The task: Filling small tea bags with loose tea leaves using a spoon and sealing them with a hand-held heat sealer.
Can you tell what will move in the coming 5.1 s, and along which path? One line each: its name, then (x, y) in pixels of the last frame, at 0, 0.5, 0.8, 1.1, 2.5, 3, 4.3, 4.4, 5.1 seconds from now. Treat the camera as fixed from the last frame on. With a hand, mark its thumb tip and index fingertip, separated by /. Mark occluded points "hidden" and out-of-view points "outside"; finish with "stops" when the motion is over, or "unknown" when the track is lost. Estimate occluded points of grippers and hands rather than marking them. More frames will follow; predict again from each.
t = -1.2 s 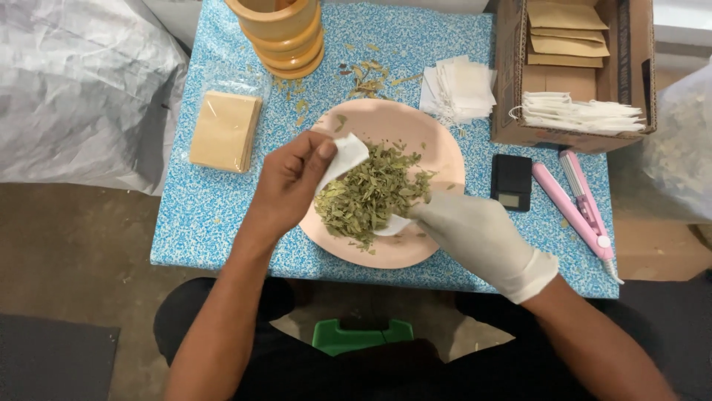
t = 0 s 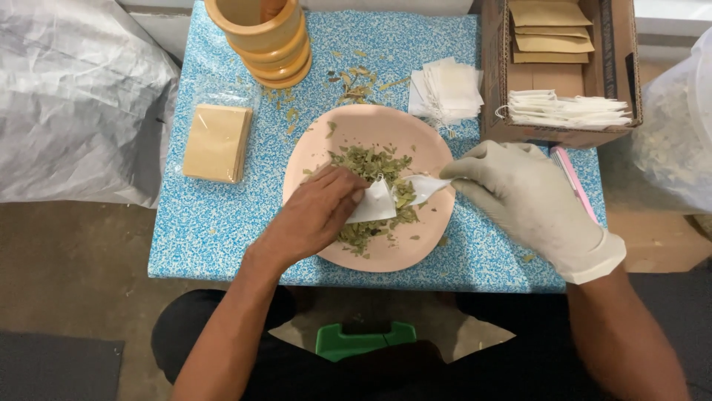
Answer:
white filter tea bag: (373, 203) (385, 215) (382, 215) (379, 206) (343, 171) (358, 189) (380, 196) (377, 194) (347, 189)
white plastic spoon: (427, 187) (415, 203) (413, 205) (411, 194) (417, 179) (416, 188) (407, 176) (405, 175) (388, 217)
left hand: (358, 195)/(363, 193) (382, 207)/(385, 195) (379, 235)/(387, 193) (372, 222)/(377, 191) (354, 185)/(365, 165) (379, 214)/(363, 176) (399, 213)/(372, 194) (395, 210)/(368, 179) (386, 195)/(336, 171)
right hand: (453, 187)/(442, 172) (436, 189)/(445, 198) (452, 181)/(436, 199) (448, 176)/(439, 192) (448, 178)/(444, 174) (437, 187)/(431, 179) (443, 169)/(439, 175) (435, 172)/(435, 172) (396, 207)/(393, 184)

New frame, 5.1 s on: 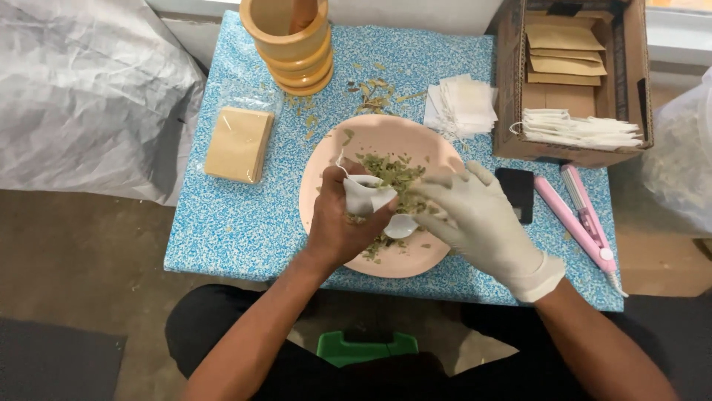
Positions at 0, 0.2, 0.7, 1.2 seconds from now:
white filter tea bag: (366, 196) (376, 197) (381, 193) (379, 191)
left hand: (403, 204)/(356, 178) (405, 205)/(364, 181) (407, 206)/(377, 173) (406, 201)/(378, 165)
right hand: (413, 215)/(411, 193) (411, 202)/(407, 158) (420, 196)/(438, 124) (413, 210)/(426, 143)

